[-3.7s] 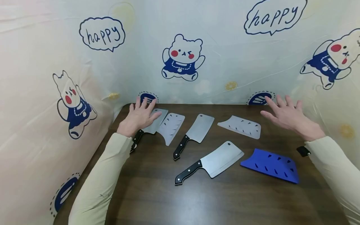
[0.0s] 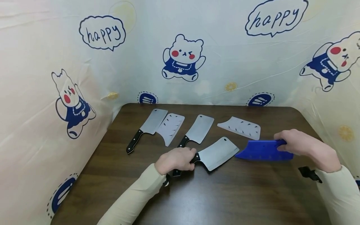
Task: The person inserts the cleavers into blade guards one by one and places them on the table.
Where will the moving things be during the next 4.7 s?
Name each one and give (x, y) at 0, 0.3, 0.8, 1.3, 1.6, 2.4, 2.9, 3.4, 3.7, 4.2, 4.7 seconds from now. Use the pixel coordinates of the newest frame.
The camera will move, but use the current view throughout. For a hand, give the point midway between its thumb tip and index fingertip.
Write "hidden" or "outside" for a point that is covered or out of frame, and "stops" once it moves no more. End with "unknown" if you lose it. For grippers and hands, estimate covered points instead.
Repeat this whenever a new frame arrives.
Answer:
cleaver with black handle: (211, 157) (210, 153) (203, 144) (202, 133) (202, 131) (198, 117) (199, 116) stops
blue blade guard: (267, 151) (266, 145) (265, 137) (263, 132) (265, 131) (267, 120) (269, 117) stops
left hand: (188, 162) (186, 153) (181, 142) (178, 134) (177, 131) (168, 123) stops
right hand: (271, 149) (268, 141) (264, 131) (265, 123) (270, 117) (281, 101) (284, 98) (285, 98) (286, 98) stops

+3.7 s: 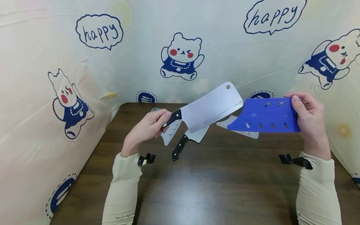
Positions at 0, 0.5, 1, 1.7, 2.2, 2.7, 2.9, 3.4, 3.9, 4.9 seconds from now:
cleaver with black handle: (197, 113) (197, 113) (198, 113) (197, 133) (202, 135) (207, 134) (210, 132) (212, 136) (212, 149) (214, 164)
blue blade guard: (268, 115) (269, 115) (269, 115) (272, 123) (266, 125) (251, 126) (238, 129) (233, 134) (232, 147) (231, 163)
left hand: (165, 120) (165, 120) (167, 121) (167, 132) (171, 133) (177, 133) (183, 134) (185, 139) (186, 149) (191, 163)
right hand: (285, 96) (286, 96) (286, 96) (287, 100) (281, 101) (263, 103) (250, 107) (236, 116) (235, 133) (231, 150)

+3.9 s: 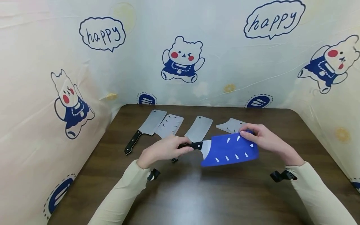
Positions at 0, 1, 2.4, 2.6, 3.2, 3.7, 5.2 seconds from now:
cleaver with black handle: (212, 151) (213, 166) (216, 170) stops
blue blade guard: (232, 149) (230, 165) (233, 169) stops
cleaver with black handle: (195, 134) (195, 134) (195, 134) (195, 134) (195, 136) (196, 136) (192, 125)
translucent white blade guard: (233, 126) (233, 126) (233, 126) (233, 126) (240, 132) (241, 131) (236, 123)
left hand: (186, 151) (191, 165) (182, 145) (182, 145) (182, 148) (179, 143) (173, 120)
right hand: (234, 135) (231, 152) (239, 129) (241, 128) (242, 129) (244, 128) (244, 116)

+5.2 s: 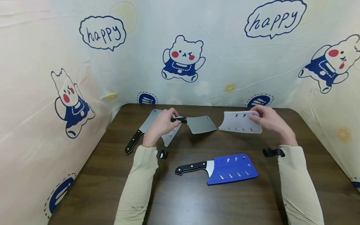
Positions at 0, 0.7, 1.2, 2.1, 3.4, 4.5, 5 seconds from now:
cleaver with black handle: (195, 124) (198, 131) (197, 127) (183, 102) (183, 98) (188, 96) (191, 105)
translucent white blade guard: (241, 122) (245, 122) (246, 121) (262, 111) (251, 106) (251, 104) (255, 106)
left hand: (174, 119) (175, 126) (174, 122) (140, 103) (139, 101) (147, 102) (153, 111)
right hand: (245, 115) (247, 113) (249, 111) (281, 92) (270, 90) (270, 89) (276, 88)

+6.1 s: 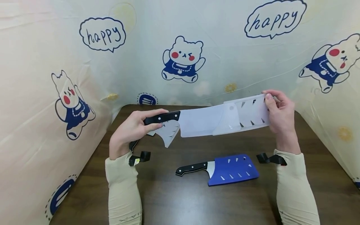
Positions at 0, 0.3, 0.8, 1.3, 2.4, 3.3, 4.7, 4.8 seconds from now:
cleaver with black handle: hidden hidden hidden (211, 130) (214, 145) (211, 146) stops
translucent white blade guard: (244, 114) (224, 119) (227, 120) (226, 128) (228, 142) (237, 141) stops
left hand: (162, 119) (174, 119) (177, 121) (182, 130) (188, 143) (170, 133) (139, 133) (138, 134)
right hand: (257, 94) (238, 98) (237, 100) (230, 114) (230, 130) (216, 128) (182, 128) (180, 128)

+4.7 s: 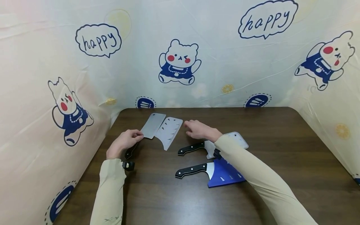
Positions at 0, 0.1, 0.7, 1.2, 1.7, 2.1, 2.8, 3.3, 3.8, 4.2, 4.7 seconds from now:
cleaver with black handle: (149, 130) (149, 130) (148, 130) (148, 131) (148, 130) (148, 131) (148, 131) (147, 130) (146, 126) (148, 123) (153, 120)
translucent white blade guard: (169, 131) (169, 131) (169, 131) (166, 132) (170, 141) (170, 141) (172, 141) (174, 138) (174, 134) (177, 133) (180, 132)
left hand: (137, 137) (136, 137) (136, 139) (135, 141) (135, 142) (135, 142) (132, 149) (131, 147) (128, 138) (128, 133) (134, 125)
right hand: (180, 130) (178, 130) (171, 134) (172, 134) (177, 145) (171, 139) (177, 138) (179, 136) (178, 132) (180, 132) (182, 131)

